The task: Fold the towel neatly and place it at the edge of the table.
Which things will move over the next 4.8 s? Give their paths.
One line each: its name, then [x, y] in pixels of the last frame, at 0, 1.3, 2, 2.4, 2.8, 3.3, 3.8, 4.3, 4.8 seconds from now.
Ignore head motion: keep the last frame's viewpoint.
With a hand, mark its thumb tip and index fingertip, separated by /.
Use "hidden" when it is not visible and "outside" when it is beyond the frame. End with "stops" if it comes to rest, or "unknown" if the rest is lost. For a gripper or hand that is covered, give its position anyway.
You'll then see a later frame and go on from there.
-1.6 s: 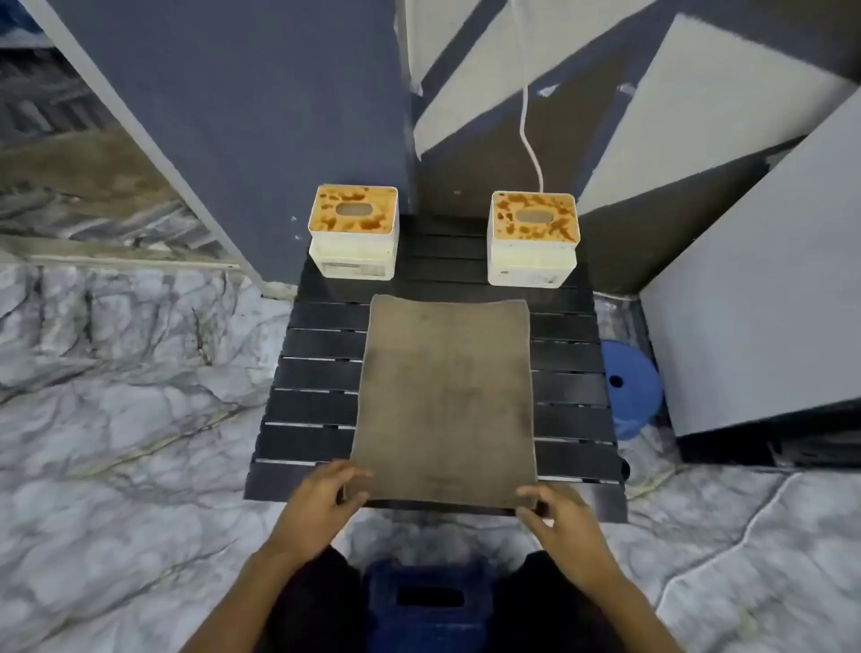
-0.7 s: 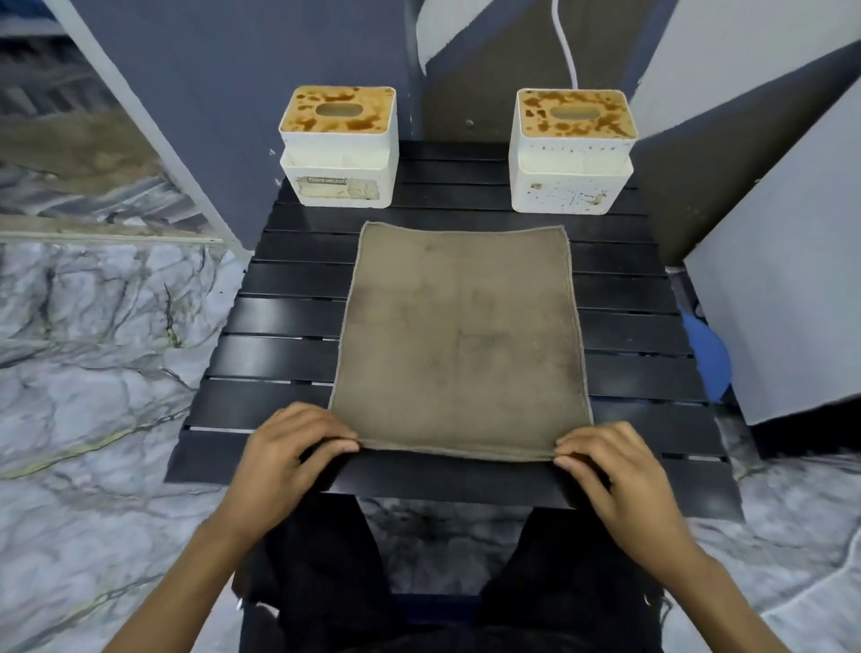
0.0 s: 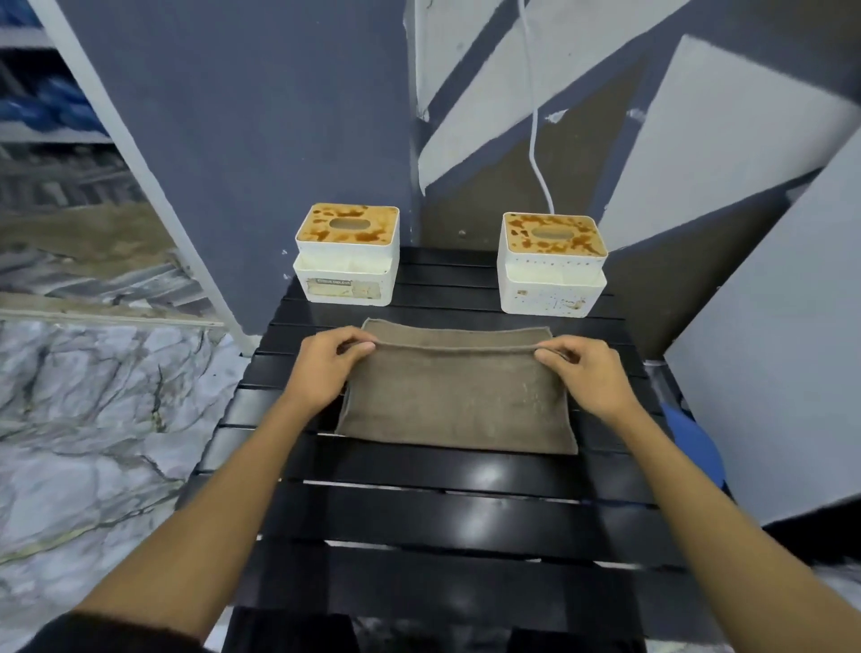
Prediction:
brown towel: [457, 390] [449, 382] [460, 380] [426, 396] [405, 417] [430, 410] [450, 408] [452, 410] [447, 401]
left hand: [371, 346]/[380, 343] [374, 318]/[372, 312] [359, 317]/[359, 319] [312, 362]/[324, 368] [276, 409]/[289, 395] [400, 339]/[408, 335] [457, 334]/[458, 335] [440, 338]/[441, 328] [445, 481]/[442, 469]
right hand: [538, 354]/[534, 352] [505, 333]/[514, 318] [341, 415]/[347, 411] [326, 460]/[316, 445] [336, 485]/[333, 479] [498, 423]/[493, 416] [528, 424]/[523, 422] [518, 434]/[511, 414] [517, 436]/[512, 426]

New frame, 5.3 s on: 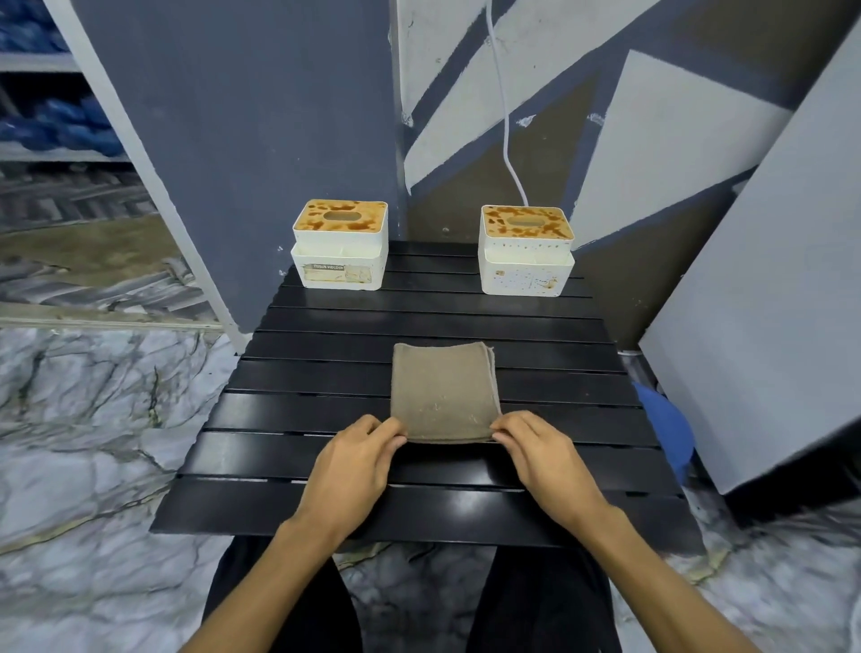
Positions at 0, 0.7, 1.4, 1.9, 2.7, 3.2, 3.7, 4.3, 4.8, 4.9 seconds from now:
brown towel: [445, 392] [444, 373] [445, 373] [442, 363] [414, 377] [417, 363] [430, 370] [424, 364] [492, 407] [500, 416]
left hand: [401, 434]/[400, 439] [399, 352]/[401, 349] [399, 347]/[400, 345] [389, 350]/[385, 354] [359, 413]/[374, 396] [384, 354]/[393, 353] [424, 336]/[428, 336] [360, 374]/[368, 364] [394, 408]/[394, 383] [394, 408]/[393, 382]
right hand: [497, 432]/[494, 431] [480, 352]/[477, 344] [477, 343]/[481, 335] [382, 398]/[401, 386] [394, 425]/[398, 414] [426, 368]/[420, 368] [459, 347]/[459, 347] [405, 371]/[403, 354] [484, 418]/[497, 391] [493, 427]/[507, 398]

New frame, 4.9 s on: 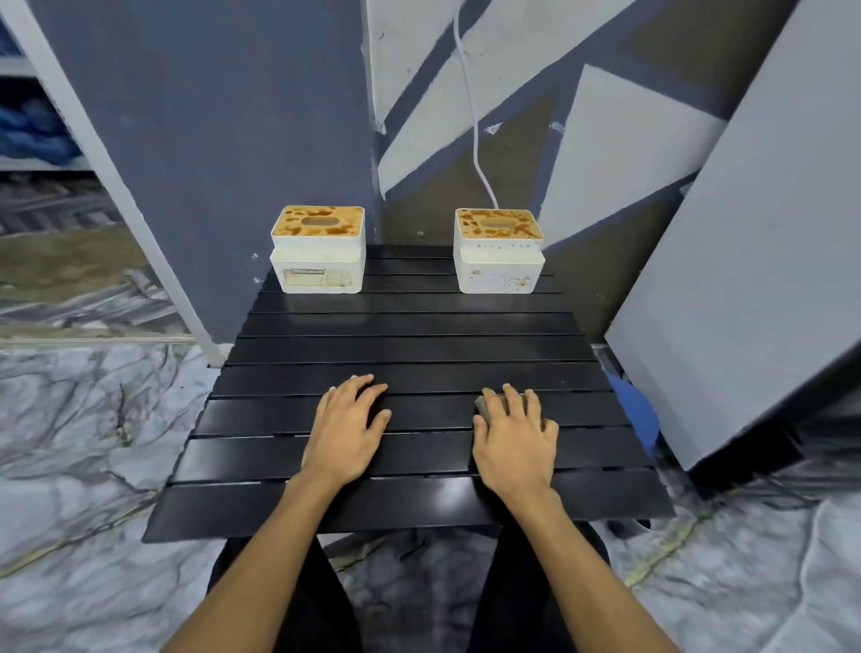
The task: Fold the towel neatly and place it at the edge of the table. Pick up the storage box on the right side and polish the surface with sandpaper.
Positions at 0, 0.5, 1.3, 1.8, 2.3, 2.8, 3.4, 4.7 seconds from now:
brown towel: [484, 407] [487, 414] [514, 438] [514, 438] [514, 438] [514, 438] hidden [457, 343]
speckled white storage box with wooden lid: [498, 250] [498, 250] [499, 247] [499, 250] [473, 271] [440, 320] [426, 371] [423, 369]
left hand: [384, 405]/[381, 380] [385, 405]/[383, 382] [469, 276]/[458, 240] [472, 266]/[464, 232] [441, 287]/[434, 250] [400, 348]/[390, 301] [380, 413]/[366, 356] [403, 320]/[368, 299]
right hand: [479, 416]/[491, 389] [475, 419]/[487, 392] [514, 272]/[533, 245] [517, 263]/[533, 233] [495, 291]/[513, 257] [469, 349]/[486, 305] [465, 410]/[483, 356] [449, 344]/[449, 321]

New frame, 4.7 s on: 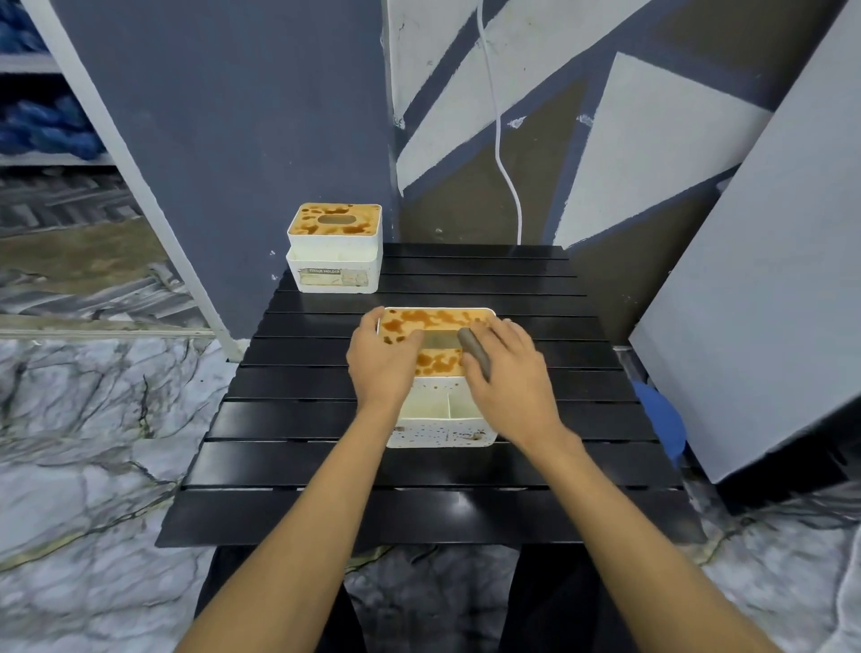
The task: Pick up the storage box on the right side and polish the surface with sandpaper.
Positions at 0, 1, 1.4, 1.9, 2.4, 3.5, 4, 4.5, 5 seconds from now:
brown towel: [475, 350] [469, 353] [471, 356] [471, 349] [472, 343] [476, 329] [462, 348] [449, 363] [445, 354]
left hand: [418, 326]/[383, 303] [422, 337]/[418, 323] [424, 337]/[418, 319] [424, 340]/[413, 313] [421, 339]/[400, 313] [420, 337]/[401, 308] [415, 312]/[381, 279] [420, 332]/[376, 308] [425, 336]/[387, 311]
right hand: [466, 353]/[467, 328] [469, 359]/[474, 333] [472, 362]/[476, 334] [471, 350]/[478, 330] [474, 348]/[477, 323] [477, 332]/[480, 308] [467, 355]/[467, 327] [453, 372]/[456, 340] [451, 366]/[454, 334]

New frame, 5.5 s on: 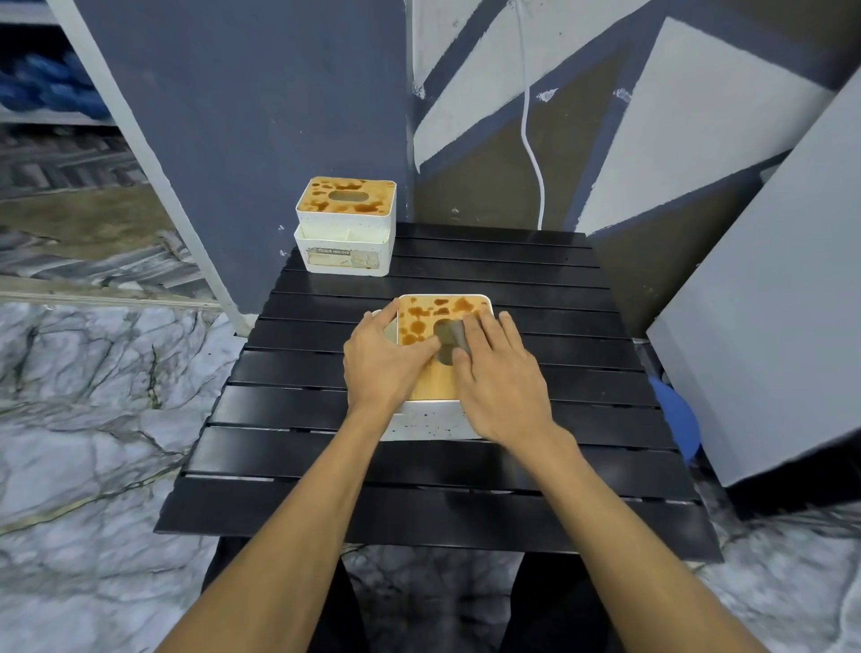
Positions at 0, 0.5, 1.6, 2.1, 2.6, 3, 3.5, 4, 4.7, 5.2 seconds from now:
brown towel: [459, 335] [461, 336] [468, 357] [470, 348] [469, 345] [469, 347] [469, 335] [470, 316] [474, 319] [464, 346]
speckled white storage box with wooden lid: [437, 366] [439, 369] [443, 371] [443, 370] [443, 370] [444, 370] [443, 370] [443, 374] [428, 378] [421, 372]
left hand: [441, 328]/[405, 299] [438, 335]/[408, 299] [441, 333]/[413, 297] [443, 335]/[410, 295] [446, 333]/[410, 296] [445, 335]/[411, 297] [446, 333]/[412, 296] [447, 337]/[412, 296] [434, 338]/[423, 293] [416, 334]/[374, 286]
right hand: [459, 348]/[470, 314] [463, 345]/[475, 309] [470, 372]/[475, 334] [472, 362]/[476, 324] [471, 358]/[476, 325] [471, 358]/[476, 325] [472, 345]/[478, 315] [471, 325]/[479, 296] [479, 329]/[474, 295] [469, 357]/[470, 323]

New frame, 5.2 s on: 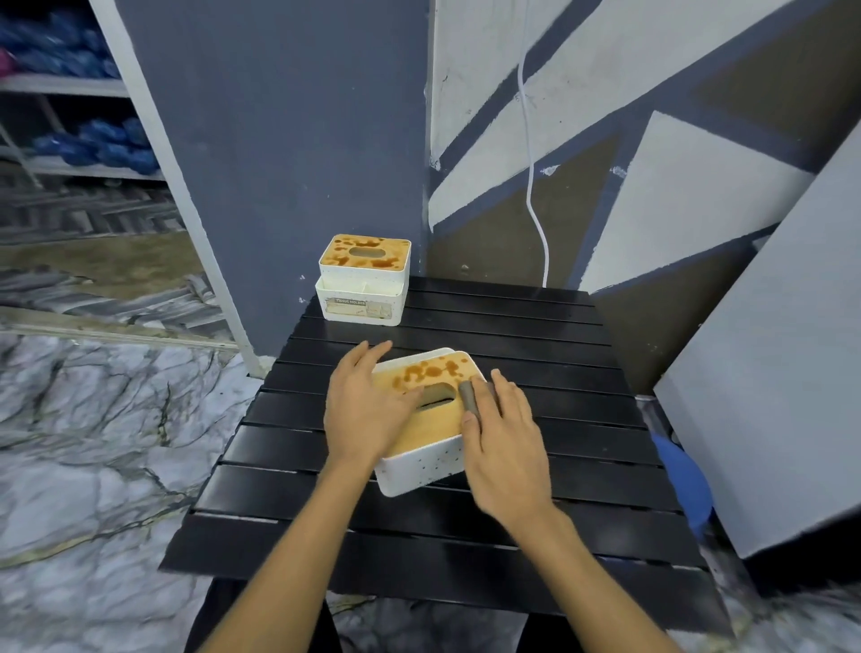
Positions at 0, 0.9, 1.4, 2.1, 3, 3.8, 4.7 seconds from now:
brown towel: [468, 397] [446, 392] [444, 381] [449, 403] [449, 397] [446, 380] [429, 398]
speckled white storage box with wooden lid: [426, 420] [420, 414] [419, 415] [420, 417] [419, 420] [420, 422] [410, 425]
left hand: [423, 383]/[386, 337] [401, 381]/[374, 347] [404, 381]/[375, 348] [406, 383]/[377, 350] [407, 385]/[381, 351] [409, 386]/[381, 349] [421, 377]/[414, 327]
right hand: [473, 408]/[474, 375] [449, 404]/[449, 377] [448, 391]/[450, 366] [454, 417]/[454, 389] [453, 411]/[451, 384] [450, 395]/[456, 363] [436, 414]/[424, 371]

